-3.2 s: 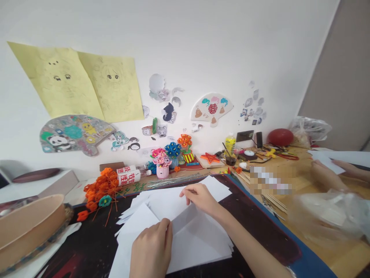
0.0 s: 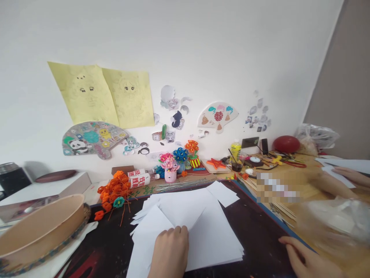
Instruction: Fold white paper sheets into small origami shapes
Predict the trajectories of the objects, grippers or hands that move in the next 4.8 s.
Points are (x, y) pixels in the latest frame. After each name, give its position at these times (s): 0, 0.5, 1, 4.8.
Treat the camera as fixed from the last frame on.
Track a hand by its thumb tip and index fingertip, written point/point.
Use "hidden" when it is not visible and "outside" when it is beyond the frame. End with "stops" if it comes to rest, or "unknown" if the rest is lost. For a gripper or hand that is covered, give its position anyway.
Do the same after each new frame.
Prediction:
left hand: (179, 238)/(183, 244) (178, 238)/(184, 243) (177, 237)/(183, 242) (172, 240)/(184, 227)

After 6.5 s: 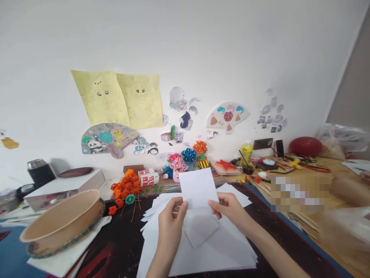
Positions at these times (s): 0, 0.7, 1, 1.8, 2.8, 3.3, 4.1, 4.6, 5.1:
creased white folded paper: (198, 189) (194, 195) (195, 194) (194, 193) (203, 195) (196, 192) (196, 208) (195, 209) (191, 200)
left hand: (186, 202)/(185, 203) (182, 203)/(184, 210) (182, 204)/(185, 205) (182, 204)/(186, 208) (197, 218)/(192, 199) (174, 207)/(174, 206) (181, 203)/(181, 209) (186, 204)/(189, 210) (184, 211)/(188, 210)
right hand: (207, 200)/(214, 211) (206, 206)/(214, 221) (208, 207)/(216, 222) (209, 204)/(218, 223) (210, 207)/(218, 215) (212, 211)/(220, 220) (213, 196)/(207, 192) (212, 201)/(214, 197) (217, 195)/(207, 190)

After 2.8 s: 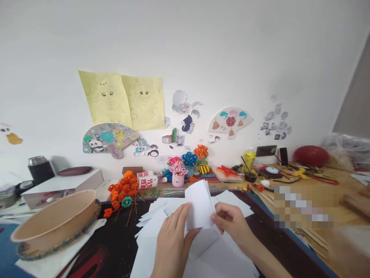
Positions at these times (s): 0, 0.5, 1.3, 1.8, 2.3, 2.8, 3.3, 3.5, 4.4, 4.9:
creased white folded paper: (200, 204) (191, 201) (197, 220) (198, 221) (197, 210) (195, 222) (203, 218) (198, 223) (199, 217) (200, 216)
left hand: (195, 227)/(190, 206) (171, 213)/(172, 212) (179, 209)/(178, 216) (183, 211)/(187, 218) (181, 218)/(185, 217) (185, 213)/(184, 216) (189, 214)/(184, 217) (182, 210)/(177, 211) (172, 206)/(169, 206) (173, 205)/(169, 205)
right hand: (209, 215)/(217, 224) (211, 220)/(219, 230) (213, 203)/(207, 198) (212, 208)/(213, 204) (216, 202)/(207, 196) (206, 216)/(213, 225) (210, 212)/(218, 221) (213, 206)/(222, 217) (222, 197)/(220, 201) (221, 196)/(220, 203)

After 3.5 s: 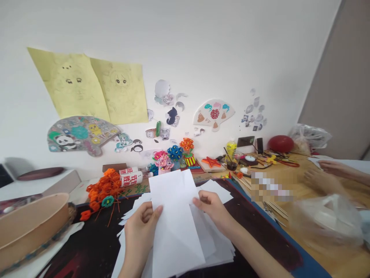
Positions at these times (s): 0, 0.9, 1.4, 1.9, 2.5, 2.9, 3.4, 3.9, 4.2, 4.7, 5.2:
creased white folded paper: (175, 219) (180, 211) (180, 211) (180, 211) (179, 211) (180, 211) (179, 211) (177, 215) (177, 219) (175, 210) (178, 218)
left hand: (164, 206)/(160, 207) (154, 203)/(151, 203) (154, 202)/(151, 202) (154, 202)/(151, 202) (153, 203)/(151, 204) (154, 203)/(152, 204) (150, 202)/(149, 203) (159, 204)/(154, 216) (161, 205)/(156, 220) (151, 201)/(147, 212) (164, 204)/(160, 217)
right hand: (194, 199)/(203, 208) (204, 188)/(202, 192) (203, 188)/(203, 194) (202, 188)/(202, 195) (203, 189)/(200, 193) (203, 190)/(201, 194) (203, 189)/(200, 193) (196, 194)/(194, 202) (195, 197)/(191, 207) (198, 193)/(196, 201) (194, 200)/(189, 211)

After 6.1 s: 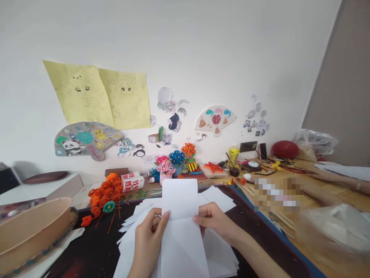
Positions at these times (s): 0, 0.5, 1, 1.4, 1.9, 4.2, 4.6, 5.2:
creased white folded paper: (182, 222) (182, 222) (184, 223) (183, 224) (183, 232) hidden hidden hidden
left hand: (171, 213)/(165, 224) (170, 214)/(167, 224) (172, 216)/(170, 215) (171, 215)/(170, 215) (169, 216)/(168, 213) (164, 237)/(166, 228) (145, 227)/(146, 216) (143, 211)/(140, 214)
right hand: (195, 220)/(189, 228) (195, 219)/(192, 227) (196, 215)/(193, 223) (195, 215)/(191, 221) (195, 214)/(198, 223) unknown

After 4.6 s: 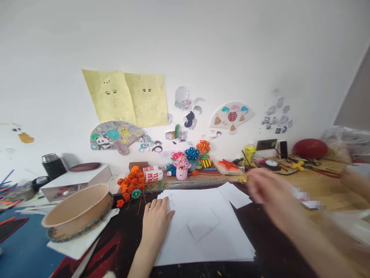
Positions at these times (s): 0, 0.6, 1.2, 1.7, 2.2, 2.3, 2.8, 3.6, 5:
white paper square with diagonal fold: (180, 216) (177, 214) (187, 209) (192, 201) (189, 203) (189, 201) (194, 192) (197, 193) (188, 197)
left hand: (169, 210)/(169, 202) (169, 197)/(166, 199) (175, 197)/(173, 200) (185, 201)/(183, 203) (177, 198)/(177, 210) (176, 197)/(178, 208) (189, 204)/(187, 210) (188, 205)/(188, 212) (185, 202)/(184, 202)
right hand: (232, 178)/(226, 180) (189, 206)/(189, 202) (198, 208)/(191, 208) (198, 200)/(196, 205) (198, 200)/(204, 212) (198, 199)/(203, 212) (204, 190)/(202, 196) (201, 194)/(202, 204) (195, 210)/(195, 218)

